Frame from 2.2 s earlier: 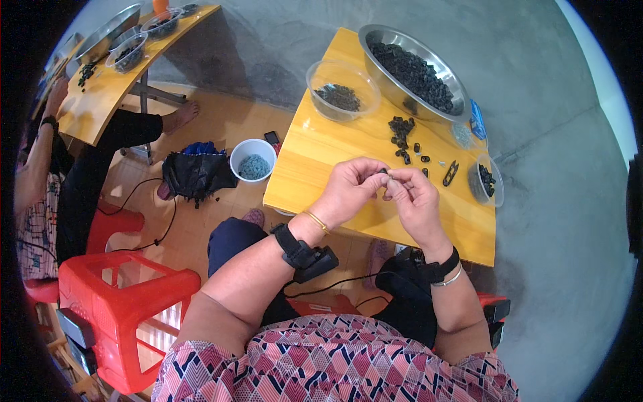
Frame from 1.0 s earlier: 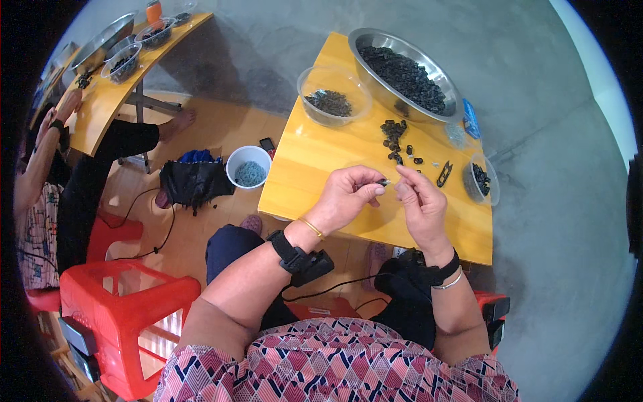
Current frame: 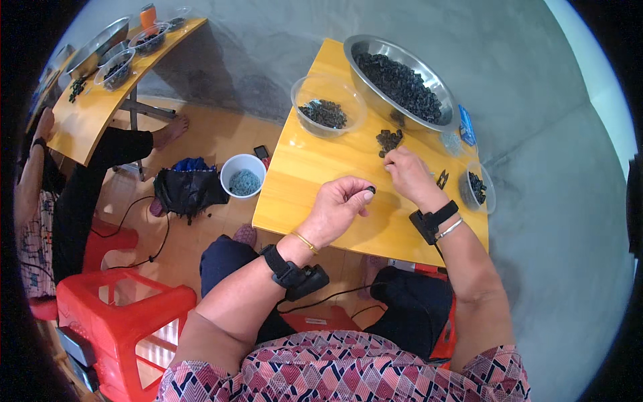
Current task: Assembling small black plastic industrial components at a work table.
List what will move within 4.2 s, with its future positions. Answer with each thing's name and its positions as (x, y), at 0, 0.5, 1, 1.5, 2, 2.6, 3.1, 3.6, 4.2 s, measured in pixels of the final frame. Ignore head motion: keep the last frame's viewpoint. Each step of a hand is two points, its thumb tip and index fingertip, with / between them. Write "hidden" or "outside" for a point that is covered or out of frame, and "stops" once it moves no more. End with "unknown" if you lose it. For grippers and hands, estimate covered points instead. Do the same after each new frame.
black plastic barrel housing: (371, 190) (368, 189) (371, 192) (373, 196) (375, 199) (379, 206) (374, 202) (382, 209) (376, 200)
black plastic plunger insert: hidden hidden (386, 198) (378, 203) (379, 203) (383, 210) hidden hidden hidden
left hand: (369, 195)/(372, 191) (366, 190)/(373, 184) (368, 193)/(373, 187) (371, 197)/(377, 192) (369, 197)/(377, 193) (373, 202)/(380, 183) (375, 207)/(380, 183) (375, 202)/(381, 210) (368, 193)/(376, 200)
right hand: (389, 169)/(390, 163) (398, 193)/(393, 182) (389, 202)/(392, 196) (382, 205)/(386, 202) (381, 207)/(385, 203) (379, 216)/(379, 199) (378, 216)/(371, 196) (376, 218)/(375, 199) (390, 211)/(388, 197)

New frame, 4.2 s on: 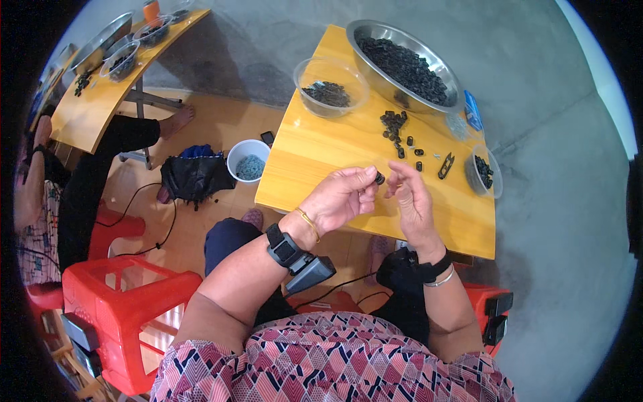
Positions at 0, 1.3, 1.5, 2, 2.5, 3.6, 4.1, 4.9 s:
black plastic barrel housing: (419, 152) (419, 152) (419, 152) (412, 159) (374, 177) stops
tiny metal spring: hidden hidden hidden hidden hidden (402, 168) (392, 173) (384, 178)
right hand: (393, 188)/(391, 175) (487, 168)/(491, 162) (435, 161)/(436, 153) (413, 166)/(415, 160) (423, 155)/(422, 154) (407, 165)/(402, 161) (399, 175)/(397, 170) (391, 182)/(392, 176)

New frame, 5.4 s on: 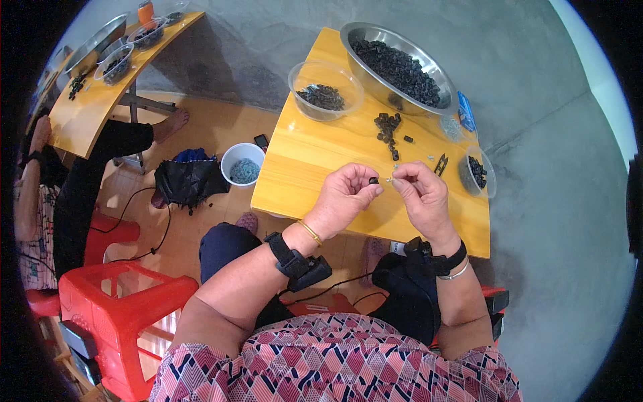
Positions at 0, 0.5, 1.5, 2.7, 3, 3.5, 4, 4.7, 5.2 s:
left hand: (379, 188)/(379, 178) (382, 196)/(384, 188) (378, 192)/(381, 187) (367, 178)/(375, 174) (367, 178)/(378, 179) (369, 177)/(378, 169) (373, 182)/(379, 170) (373, 186)/(376, 193) (365, 172)/(371, 180)
right hand: (397, 181)/(398, 176) (395, 188)/(395, 184) (403, 146)/(406, 145) (385, 180)/(387, 176) (381, 187)/(386, 184) (376, 195)/(370, 174) (376, 195)/(370, 175) (373, 202)/(375, 182) (386, 191)/(389, 175)

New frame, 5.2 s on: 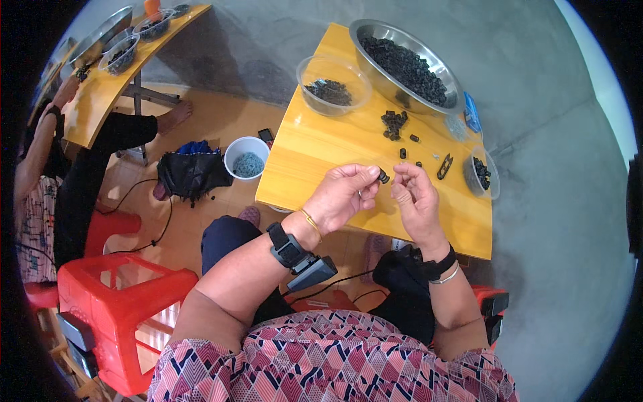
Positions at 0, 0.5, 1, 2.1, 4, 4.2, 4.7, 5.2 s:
left hand: (372, 168)/(378, 176) (377, 177)/(385, 181) (371, 172)/(381, 170) (367, 167)/(372, 159) unknown
right hand: (392, 188)/(396, 171) (397, 188)/(398, 177) (478, 170)/(482, 164) (413, 156)/(412, 150) (417, 163)/(418, 159) (408, 165)/(409, 160) (419, 161)/(419, 157) (400, 216)/(401, 206)

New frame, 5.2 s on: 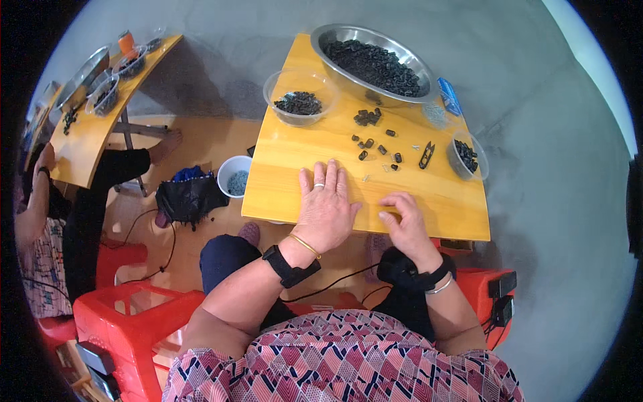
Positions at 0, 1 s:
left hand: (355, 204)/(340, 169) (369, 190)/(364, 189)

